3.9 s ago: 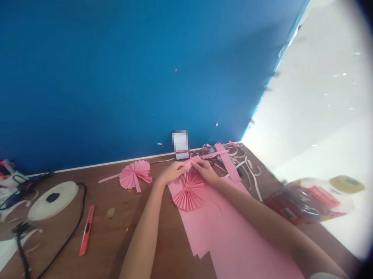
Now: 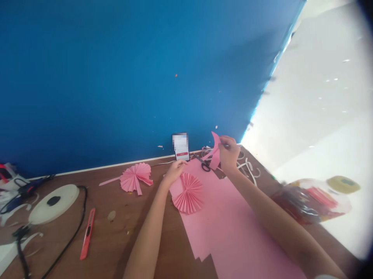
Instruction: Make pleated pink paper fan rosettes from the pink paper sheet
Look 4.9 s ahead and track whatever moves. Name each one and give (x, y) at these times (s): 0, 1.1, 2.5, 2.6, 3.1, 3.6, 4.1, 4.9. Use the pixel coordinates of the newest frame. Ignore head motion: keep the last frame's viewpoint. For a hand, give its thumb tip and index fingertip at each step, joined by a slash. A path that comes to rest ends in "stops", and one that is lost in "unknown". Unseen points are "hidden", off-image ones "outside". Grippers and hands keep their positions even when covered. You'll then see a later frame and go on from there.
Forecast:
wide pink paper strip: (216, 152) (199, 150) (195, 152) (196, 152) (199, 153) stops
left hand: (185, 165)/(189, 164) (202, 159)/(204, 156) (196, 152)/(197, 149) (197, 153)/(198, 148) (197, 151)/(205, 156) (200, 152)/(206, 158) (204, 158)/(207, 159) (204, 163)/(206, 165)
right hand: (222, 145)/(219, 139) (207, 148)/(206, 145) (202, 153)/(201, 143) (201, 153)/(201, 142) (202, 151)/(202, 142) (202, 153)/(201, 143) (205, 151)/(203, 144) (202, 152)/(202, 143)

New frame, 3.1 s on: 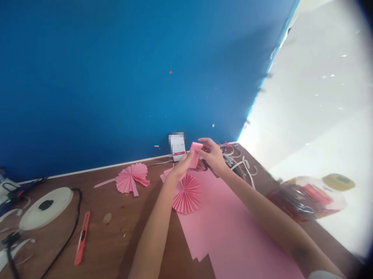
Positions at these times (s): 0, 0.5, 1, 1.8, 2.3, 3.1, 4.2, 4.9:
wide pink paper strip: (195, 153) (194, 152) (197, 152) (196, 153) (194, 155) (197, 158) (195, 160) (191, 161)
left hand: (193, 151)/(202, 156) (197, 152)/(203, 158) (201, 158)/(204, 158) (201, 163)/(203, 165) (199, 157)/(201, 163) (201, 164)/(202, 170) (199, 166)/(199, 173) (196, 165)/(198, 170)
right hand: (198, 150)/(198, 141) (199, 152)/(198, 142) (202, 151)/(200, 143) (199, 152)/(198, 142) (196, 155)/(196, 145) (197, 153)/(195, 147) (198, 151)/(197, 156) (198, 156)/(201, 162)

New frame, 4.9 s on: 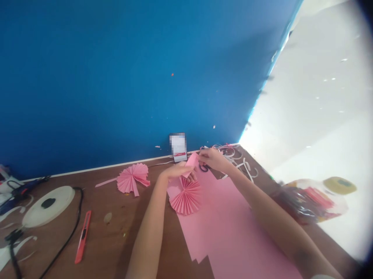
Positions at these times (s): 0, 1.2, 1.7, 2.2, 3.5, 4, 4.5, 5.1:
wide pink paper strip: (192, 162) (194, 158) stops
left hand: (196, 166)/(198, 171) (193, 156)/(196, 163) (199, 162)/(200, 162) (201, 165)/(201, 155) (197, 159)/(200, 155) (198, 158)/(201, 153) (195, 155)/(198, 159) (195, 157)/(199, 160)
right hand: (199, 157)/(201, 163) (202, 157)/(194, 155) (205, 155)/(198, 155) (204, 156)/(198, 155) (198, 153)/(198, 147) (197, 154)/(199, 152) (197, 153)/(195, 151) (197, 152)/(199, 153)

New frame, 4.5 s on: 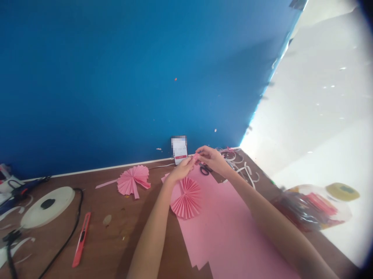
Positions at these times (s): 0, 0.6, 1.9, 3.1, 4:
left hand: (197, 158)/(200, 162) (196, 160)/(200, 163) (196, 160)/(198, 165) (195, 163)/(193, 171) (194, 165)/(192, 172)
right hand: (198, 156)/(196, 154) (199, 155)/(201, 156) (199, 155)/(199, 154) (197, 162)/(195, 163) (197, 164)/(196, 167)

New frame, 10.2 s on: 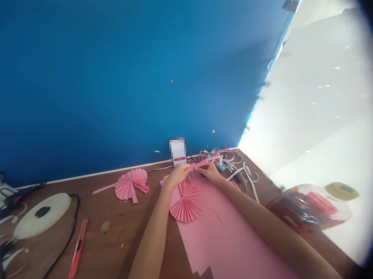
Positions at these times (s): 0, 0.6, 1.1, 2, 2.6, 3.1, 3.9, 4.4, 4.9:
wide pink paper strip: (200, 164) (200, 165) (198, 162) (196, 167) (196, 165) (195, 166) (194, 165) (193, 162) (194, 167)
left hand: (194, 169)/(193, 174) (193, 170)/(194, 174) (192, 169)/(191, 172) (195, 172)/(194, 171) (193, 166)/(192, 172) (194, 165)/(194, 173) (192, 164)/(195, 164) (186, 162)/(188, 163) (192, 166)/(191, 170)
right hand: (196, 169)/(197, 170) (196, 169)/(198, 170) (201, 162)/(201, 168) (200, 163)/(200, 163) (200, 162)/(199, 162) (199, 165)/(202, 164) (201, 163)/(201, 163) (201, 163)/(200, 159) (200, 162)/(201, 163)

